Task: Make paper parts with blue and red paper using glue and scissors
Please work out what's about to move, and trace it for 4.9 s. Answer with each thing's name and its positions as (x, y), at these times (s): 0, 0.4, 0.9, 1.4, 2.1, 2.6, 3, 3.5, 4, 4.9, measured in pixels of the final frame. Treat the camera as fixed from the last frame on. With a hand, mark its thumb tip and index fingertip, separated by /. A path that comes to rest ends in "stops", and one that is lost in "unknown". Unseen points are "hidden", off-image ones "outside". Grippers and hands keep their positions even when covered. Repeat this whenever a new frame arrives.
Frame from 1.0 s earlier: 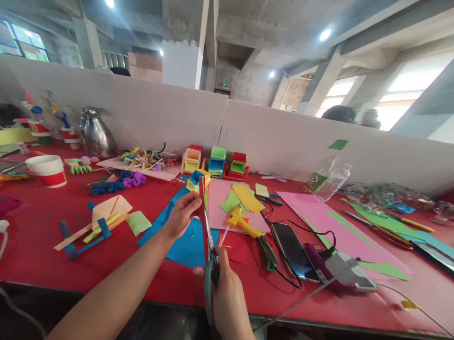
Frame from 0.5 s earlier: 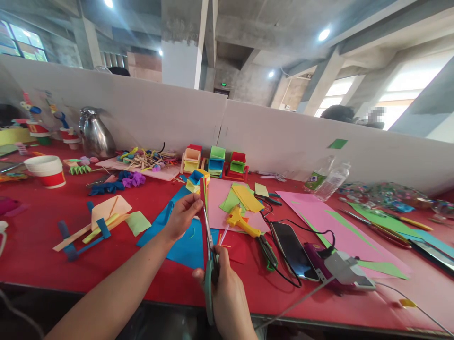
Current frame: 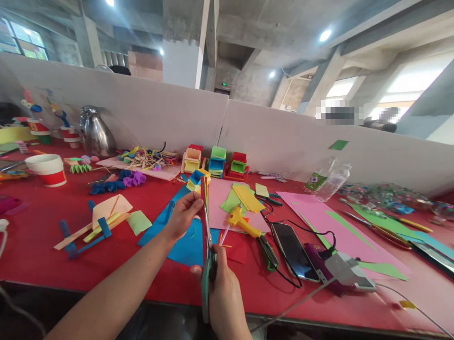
green-handled scissors: (210, 253) (209, 249) (208, 238) (208, 240) (211, 243) (211, 240) (204, 241) stops
red layered paper strip: (204, 212) (203, 212) (202, 209) (204, 212) (209, 216) (209, 217) (199, 222) stops
left hand: (204, 200)/(201, 203) (203, 199)/(201, 202) (203, 196)/(200, 200) (204, 197)/(201, 202) (209, 204)/(206, 209) (210, 205)/(207, 210) (199, 193)/(198, 196) (200, 194)/(197, 199) stops
right hand: (203, 265)/(209, 248) (201, 261)/(207, 246) (196, 250)/(205, 240) (198, 252)/(205, 241) (200, 252)/(209, 238) (198, 246)/(206, 237) (192, 254)/(201, 243) (195, 254)/(202, 242) (190, 252)/(203, 239) (191, 255)/(200, 241)

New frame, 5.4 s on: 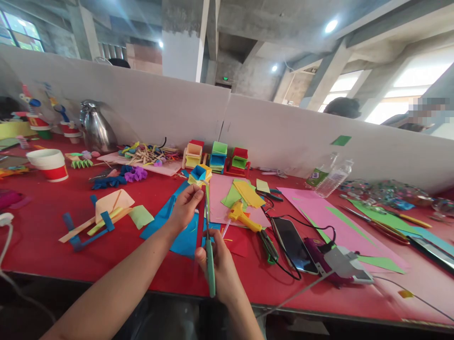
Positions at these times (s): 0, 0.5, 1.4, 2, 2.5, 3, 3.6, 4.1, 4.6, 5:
green-handled scissors: (209, 236) (208, 232) (212, 232) (214, 233) (219, 245) (247, 219) (229, 228) (230, 228) (230, 228) (232, 222)
red layered paper strip: (202, 221) (203, 223) (202, 228) (202, 231) (203, 248) (209, 226) (186, 227) (197, 222) (193, 216) (197, 220)
right hand: (196, 249)/(201, 238) (194, 241)/(200, 235) (199, 238)/(205, 236) (205, 243)/(208, 237) (209, 248)/(213, 250) (236, 219)/(241, 219) (228, 210)/(227, 210) (223, 194)/(222, 199) (231, 213)/(235, 215) (231, 227)/(235, 217)

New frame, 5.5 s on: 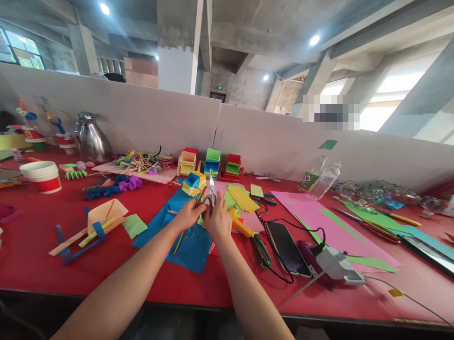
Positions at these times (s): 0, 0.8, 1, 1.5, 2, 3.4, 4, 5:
green-handled scissors: (211, 193) (215, 196) (210, 199) (227, 194) (215, 206) (213, 213) (226, 207) (209, 223)
red layered paper strip: (189, 223) (183, 209) (186, 210) (186, 217) (183, 208) (182, 209) (181, 211) (188, 219)
left hand: (208, 205)/(203, 210) (197, 194)/(196, 190) (201, 197)/(199, 195) (203, 207)/(201, 206) (194, 193)/(195, 192) (196, 192)/(193, 200) (191, 196)/(187, 203) (197, 190)/(204, 205)
right hand: (208, 206)/(217, 193) (233, 202)/(217, 205) (227, 204)/(213, 210) (241, 204)/(222, 197) (229, 212)/(216, 211) (222, 218)/(213, 217) (231, 208)/(223, 209) (208, 200)/(207, 206)

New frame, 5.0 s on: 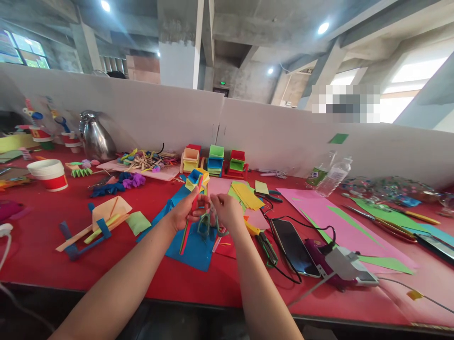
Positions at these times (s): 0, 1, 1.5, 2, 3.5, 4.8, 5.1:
red layered paper strip: (191, 216) (204, 221) (193, 189) (196, 193) (210, 205) (208, 209) (208, 208)
yellow hot glue gun: (251, 228) (251, 228) (251, 228) hidden (251, 199) stops
left hand: (200, 187)/(208, 202) (212, 200)/(218, 216) (199, 189)/(204, 187) (198, 190)/(205, 190) (212, 204)/(220, 199) stops
right hand: (212, 197)/(211, 203) (225, 194)/(225, 194) (214, 201)/(216, 202) unknown

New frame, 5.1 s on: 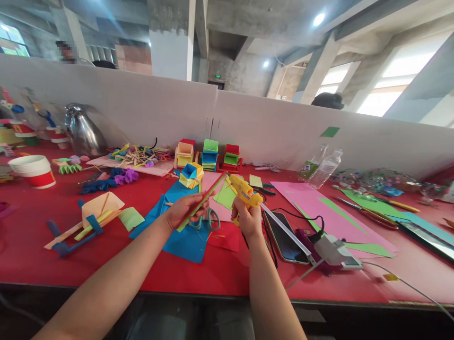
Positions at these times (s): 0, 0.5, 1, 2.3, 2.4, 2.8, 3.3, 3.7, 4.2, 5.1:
red layered paper strip: (201, 201) (201, 201) (199, 200) (200, 198) (199, 198) (198, 197) (198, 195) (196, 193) (192, 190) (187, 188)
yellow hot glue gun: (245, 192) (242, 193) (240, 193) (235, 194) (234, 194) (233, 194) (226, 199) (220, 204) (214, 207) (206, 215)
left hand: (204, 197)/(214, 194) (204, 197)/(214, 193) (203, 195)/(213, 191) (203, 195)/(211, 191) (203, 194)/(209, 192) (202, 193)/(208, 191) (201, 190)/(205, 193) (198, 189)/(203, 187) (194, 185)/(200, 183) (190, 183)/(194, 181)
right hand: (235, 199)/(235, 211) (233, 200)/(234, 215) (231, 202)/(233, 217) (227, 204)/(229, 216) (226, 205)/(229, 216) (225, 206)/(229, 216) (220, 208)/(223, 219) (216, 213)/(221, 223) (211, 217)/(210, 219) (205, 225)/(201, 224)

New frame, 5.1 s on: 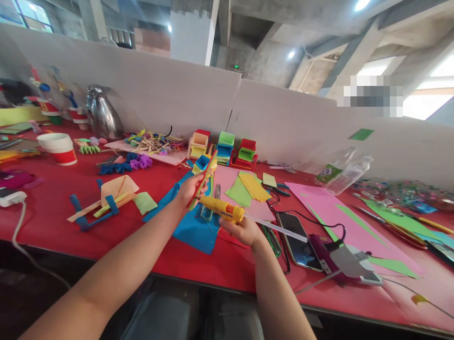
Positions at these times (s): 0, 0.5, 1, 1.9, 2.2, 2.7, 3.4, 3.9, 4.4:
red layered paper strip: (203, 179) (201, 176) (197, 175) (195, 175) (199, 175) (195, 173) (198, 167) stops
yellow hot glue gun: (223, 210) (221, 213) (236, 213) (254, 213) (256, 216) (260, 223) stops
left hand: (207, 175)/(210, 174) (204, 174)/(207, 174) (199, 171)/(203, 165) (199, 169)/(202, 162) (202, 172)/(205, 167) (196, 171)/(196, 171) (220, 186)/(220, 184) (217, 184)/(217, 182) (216, 182)/(217, 181)

